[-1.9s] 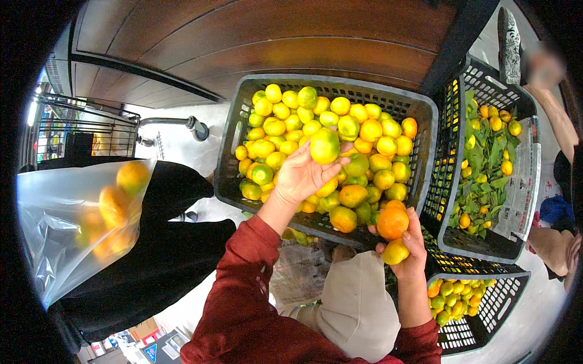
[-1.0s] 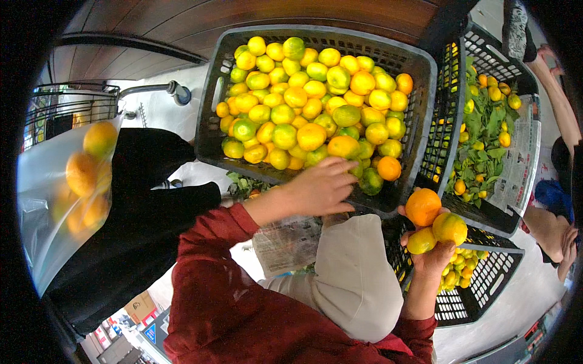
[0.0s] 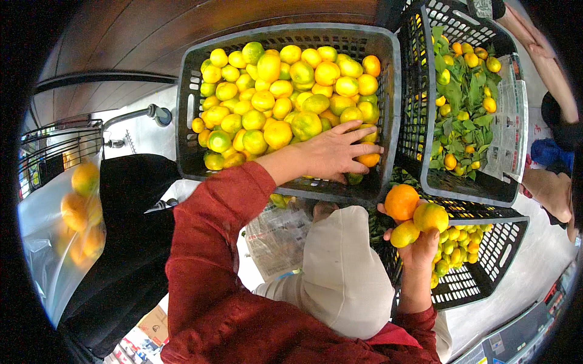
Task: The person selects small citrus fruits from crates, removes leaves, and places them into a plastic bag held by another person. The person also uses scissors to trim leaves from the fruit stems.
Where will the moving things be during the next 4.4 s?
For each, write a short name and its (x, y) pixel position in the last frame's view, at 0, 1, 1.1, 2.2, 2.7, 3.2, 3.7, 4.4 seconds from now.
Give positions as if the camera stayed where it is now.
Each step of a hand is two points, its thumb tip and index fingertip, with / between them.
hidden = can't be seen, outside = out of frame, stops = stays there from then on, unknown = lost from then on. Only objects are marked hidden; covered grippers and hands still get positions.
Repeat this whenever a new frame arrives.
large orange tangerine: (402, 202) (408, 210) (407, 209) (405, 215) stops
small yellow tangerine: (404, 234) (409, 239) (409, 240) (407, 243) (407, 244) (406, 243) (408, 247) (405, 242)
yellow-green tangerine: (431, 218) (434, 224) (433, 225) stops
large golden tangerine: hidden hidden hidden (304, 133) (290, 141) (295, 56) stops
left hand: (345, 179)/(362, 170) (334, 140)/(340, 132) (342, 154)/(347, 147) (297, 139)/(318, 122) (270, 121)/(316, 121) (311, 178)/(330, 163) (294, 146)/(288, 124) (315, 137)/(317, 125)
right hand: (440, 233)/(416, 195) (443, 238)/(421, 202) stops

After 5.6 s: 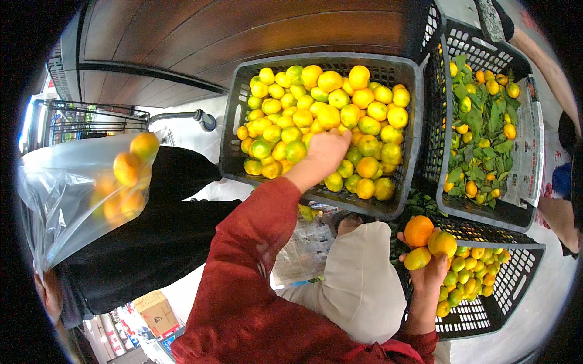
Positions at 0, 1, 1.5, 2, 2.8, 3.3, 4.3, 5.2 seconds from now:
large orange tangerine: (418, 231) (414, 220) (418, 220) (421, 219) (414, 223) (406, 206) (262, 260) hidden
small yellow tangerine: (417, 258) (418, 248) (421, 249) (424, 247) (418, 253) (414, 238) (323, 319) (78, 224)
yellow-green tangerine: (442, 245) (443, 230) (445, 231) (448, 228) (442, 234) (443, 216) (353, 298) hidden
bright yellow tangerine: hidden hidden hidden hidden hidden (315, 159) (160, 257) (60, 264)
yellow-orange tangerine: hidden hidden hidden hidden hidden (304, 180) (181, 290) (82, 282)
greenish tangerine: hidden (320, 139) (303, 147) (389, 163) hidden hidden hidden hidden
left hand: (339, 147)/(342, 138) (308, 159)/(296, 136) (307, 158)/(297, 145) (379, 189)/(382, 145) (296, 159)/(298, 146) (311, 177)/(314, 145) (147, 269)/(159, 234) (64, 277)/(62, 255)
right hand: (447, 258)/(434, 224) (459, 237)/(433, 212) (460, 236)/(437, 212) (463, 232)/(439, 211) (457, 239)/(433, 215) (467, 223)/(432, 199) (468, 309)/(263, 237) unknown

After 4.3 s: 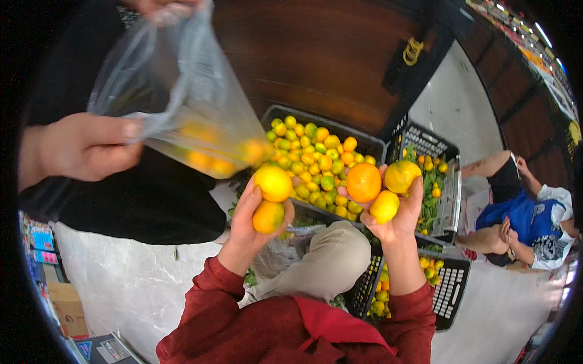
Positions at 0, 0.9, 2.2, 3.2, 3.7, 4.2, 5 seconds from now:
small yellow tangerine: (384, 207) (294, 115) hidden hidden hidden hidden hidden
bright yellow tangerine: (272, 182) (126, 120) hidden hidden hidden hidden hidden
yellow-orange tangerine: (268, 217) (152, 159) hidden hidden hidden hidden hidden
left hand: (252, 187)/(274, 169) (114, 136)/(135, 117) (302, 193)/(288, 180) (350, 213)/(344, 195) (281, 195)/(283, 193) (288, 177)/(288, 170) (270, 179)/(263, 166)
right hand: (425, 174)/(385, 161) (314, 64)/(283, 78) (356, 227)/(358, 217) (350, 238)/(349, 230) (344, 241)/(344, 230) (339, 245)/(338, 234) (336, 245)/(335, 235)

